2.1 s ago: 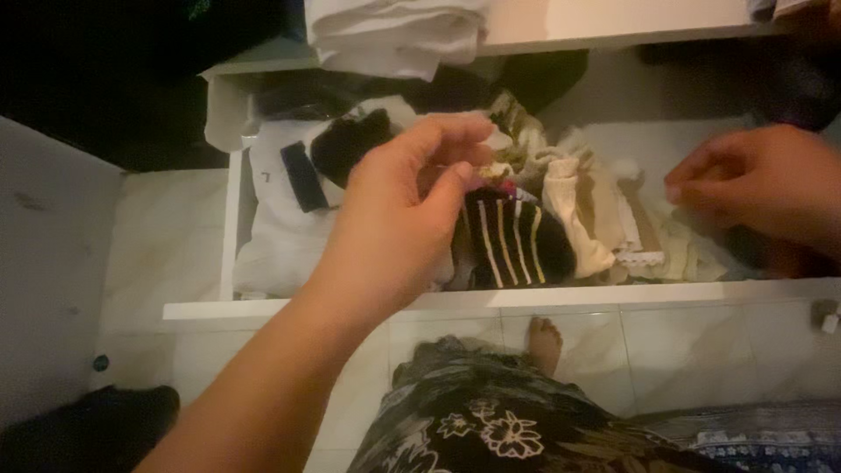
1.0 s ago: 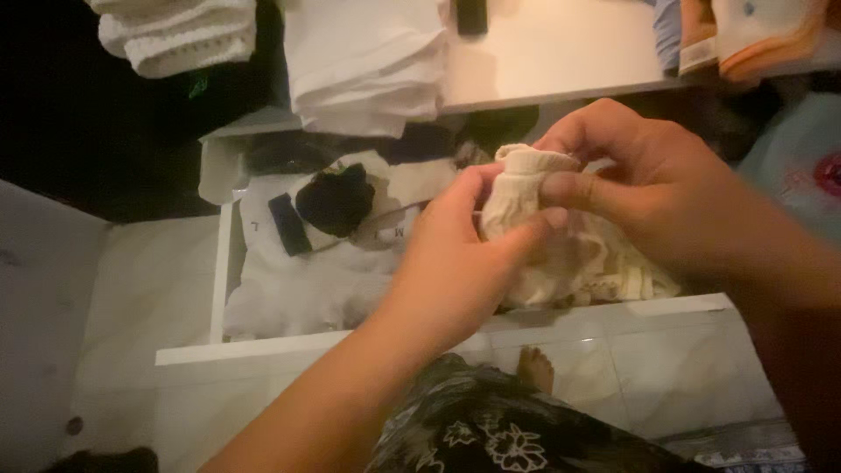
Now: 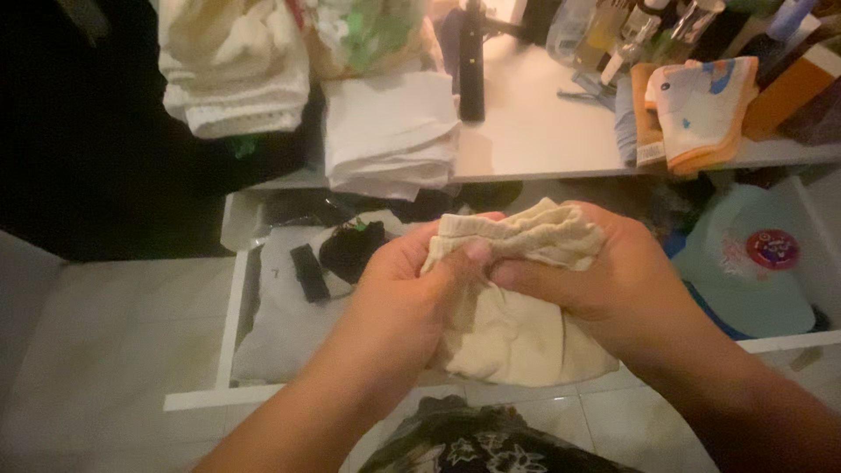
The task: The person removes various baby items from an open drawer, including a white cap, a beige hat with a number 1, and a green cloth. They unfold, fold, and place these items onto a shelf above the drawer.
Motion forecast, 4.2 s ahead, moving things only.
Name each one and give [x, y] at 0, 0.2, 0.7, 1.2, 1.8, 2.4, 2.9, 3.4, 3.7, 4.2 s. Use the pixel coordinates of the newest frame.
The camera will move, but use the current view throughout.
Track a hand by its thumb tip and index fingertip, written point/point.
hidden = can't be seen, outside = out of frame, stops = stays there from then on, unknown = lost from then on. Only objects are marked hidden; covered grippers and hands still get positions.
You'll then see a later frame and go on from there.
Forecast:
cream baby shorts: [519, 296] [506, 288] [520, 250] [519, 167] [545, 102] [533, 112] [545, 116] stops
white knit baby cap: [543, 281] [543, 281] [543, 281] [543, 281] [543, 281] [543, 281] [543, 281] [545, 273] [593, 248] [585, 313]
left hand: [480, 243]/[506, 232] [458, 225]/[475, 224] [504, 292]/[488, 163] [491, 216]/[470, 131] [503, 233]/[484, 167] [500, 274]/[491, 210] [478, 300]/[476, 244] [476, 319]/[474, 259] [481, 306]/[481, 256] [502, 264]/[497, 258]
right hand: [504, 269]/[504, 241] [534, 220]/[505, 226] [542, 193]/[528, 205] [564, 183]/[569, 147] [577, 104]/[573, 83] [558, 152]/[548, 104] [579, 280]/[593, 269] [553, 268]/[555, 274] [648, 200]/[635, 219] [662, 234]/[583, 212]

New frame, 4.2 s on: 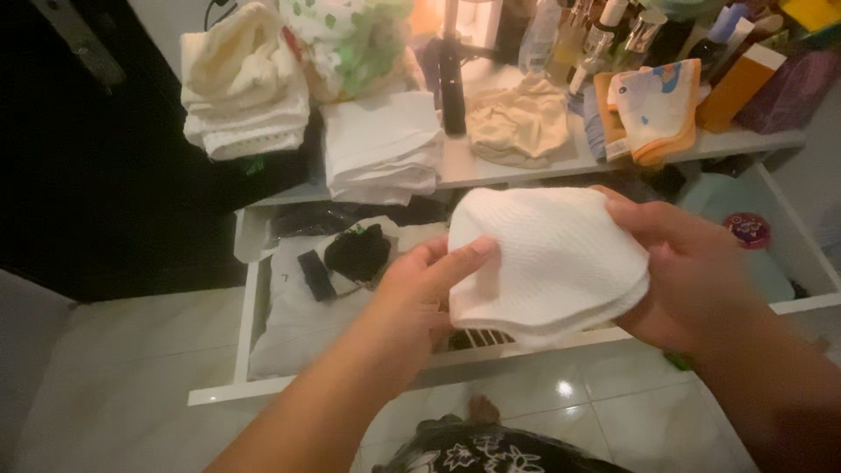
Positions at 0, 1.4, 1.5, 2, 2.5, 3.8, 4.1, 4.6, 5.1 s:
white knit baby cap: [547, 263] [516, 253] [518, 253] [540, 266] [549, 254] [517, 265] [529, 273] [535, 269] [507, 271]
left hand: [482, 242]/[482, 247] [493, 232]/[504, 224] [480, 237]/[488, 226] [458, 248]/[488, 240] [484, 242]/[499, 260] [496, 272]/[481, 263] [522, 311]/[492, 263] [518, 265]/[507, 268] [501, 275]/[445, 277]
right hand: [616, 205]/[551, 196] [551, 245]/[517, 236] [541, 234]/[505, 226] [563, 244]/[555, 236] [570, 232]/[569, 236] [542, 241]/[516, 239] [526, 264]/[508, 264] [523, 275]/[499, 249] [514, 321]/[485, 247]

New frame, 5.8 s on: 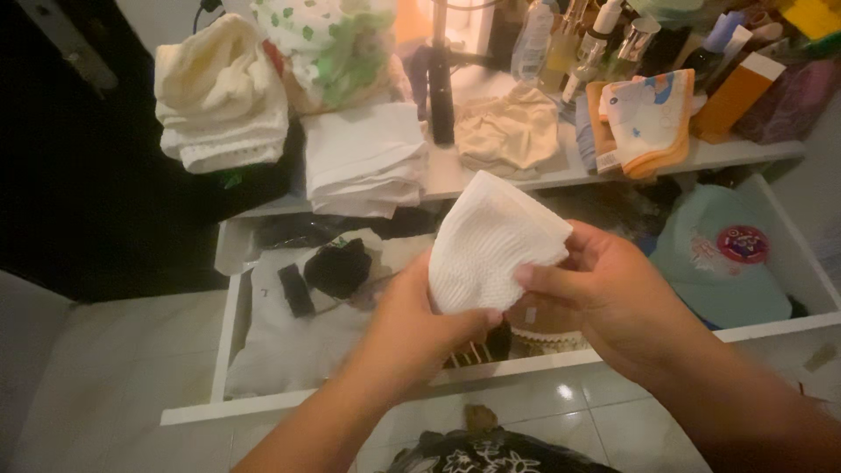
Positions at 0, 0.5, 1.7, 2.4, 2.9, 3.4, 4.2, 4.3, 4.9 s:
white knit baby cap: [491, 244] [514, 240] [479, 292] [387, 251] [144, 18] [226, 74] [209, 66] stops
left hand: [495, 317]/[484, 260] [474, 289]/[465, 292] [453, 298]/[442, 244] [352, 272]/[368, 191] [155, 25]/outside [202, 61]/[188, 30] [211, 87]/[188, 27] [286, 148]/[278, 95] [428, 290]/[428, 271]
right hand: [518, 267]/[508, 238] [536, 266]/[538, 239] [521, 259]/[492, 263] [476, 237]/[440, 252] [508, 223]/[477, 242] [551, 221]/[522, 237] [523, 297]/[530, 260] [532, 316]/[532, 260] [538, 311]/[545, 264]

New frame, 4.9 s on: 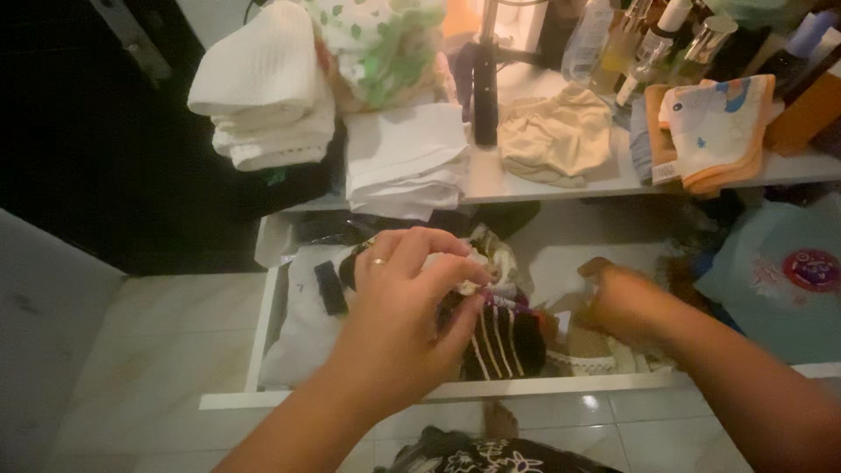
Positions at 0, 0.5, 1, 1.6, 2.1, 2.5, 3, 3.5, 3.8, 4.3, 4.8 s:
beige party hat with number 1: [576, 339] [572, 337] [599, 281] [573, 288] [546, 278] [550, 274] [554, 271] [573, 239] [585, 219] [626, 193] [680, 179]
left hand: [476, 303]/[478, 284] [475, 318]/[478, 303] [492, 304]/[492, 288] [542, 292]/[540, 275] [516, 277]/[518, 274] [516, 270]/[518, 269] [521, 268]/[526, 265] [531, 273]/[533, 277] [533, 255]/[539, 266] [596, 277]/[572, 253] [661, 321]/[659, 328]
right hand: [577, 324]/[586, 274] [554, 319]/[573, 325] [600, 260]/[608, 268] [592, 271]/[581, 267] [574, 296]/[562, 282] [578, 290]/[568, 278] [582, 289]/[572, 275] [609, 258]/[588, 248] [650, 239]/[617, 242] [685, 221]/[655, 227] [715, 230]/[687, 229]

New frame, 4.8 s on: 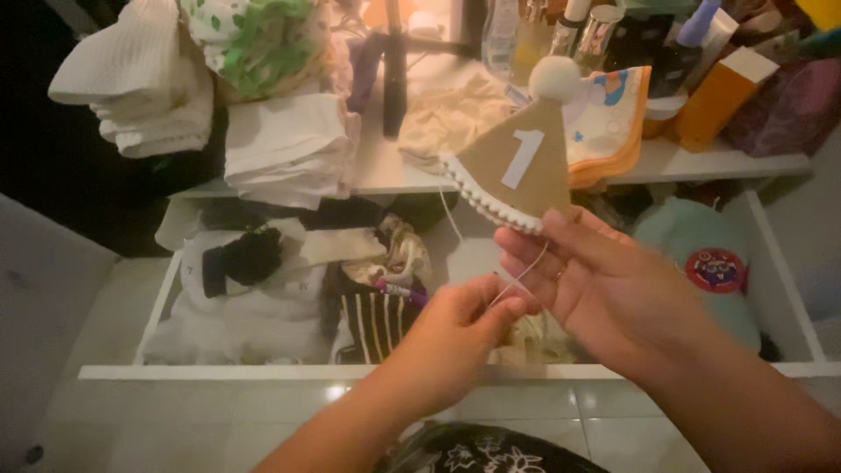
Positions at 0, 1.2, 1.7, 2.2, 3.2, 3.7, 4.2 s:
beige party hat with number 1: [522, 162] [595, 145] [629, 190] [547, 259] [541, 304] [553, 272] [553, 268]
left hand: [520, 306]/[526, 313] [575, 305]/[588, 315] [525, 284]/[540, 336] [517, 293]/[519, 312] [518, 289]/[531, 291] [505, 249]/[534, 266] [515, 270]/[524, 274]
right hand: [558, 213]/[541, 213] [620, 206]/[592, 201] [680, 232]/[600, 194] [613, 281]/[555, 259] [571, 307]/[565, 315] [583, 280]/[557, 278] [577, 275]/[569, 280]

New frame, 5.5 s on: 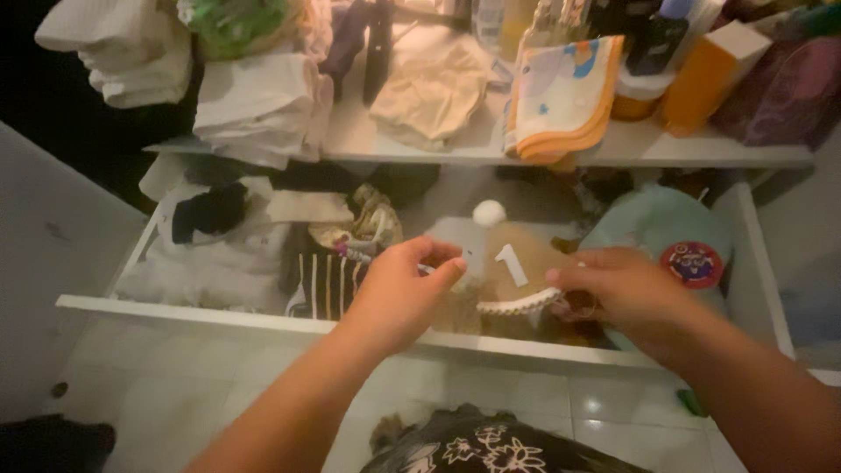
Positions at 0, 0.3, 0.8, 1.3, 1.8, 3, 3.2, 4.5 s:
beige party hat with number 1: [515, 265] [522, 255] [660, 252] [678, 303] [644, 273] stops
pale green cloth: [460, 313] [460, 313] [460, 313] [460, 313] [460, 313] [408, 212] [392, 204] [218, 214]
left hand: [461, 265]/[456, 258] [445, 268]/[441, 255] [451, 265]/[451, 250] [461, 270]/[460, 254] [418, 268]/[416, 247] [415, 261]/[421, 194] [422, 250]/[442, 207] [321, 176]/[360, 179]
right hand: [553, 270]/[554, 287] [570, 275]/[576, 279] [714, 253]/[717, 255] [701, 276]/[697, 268] [636, 262]/[654, 221] [470, 215]/[466, 199] [469, 168]/[464, 171] [330, 249]/[368, 144]

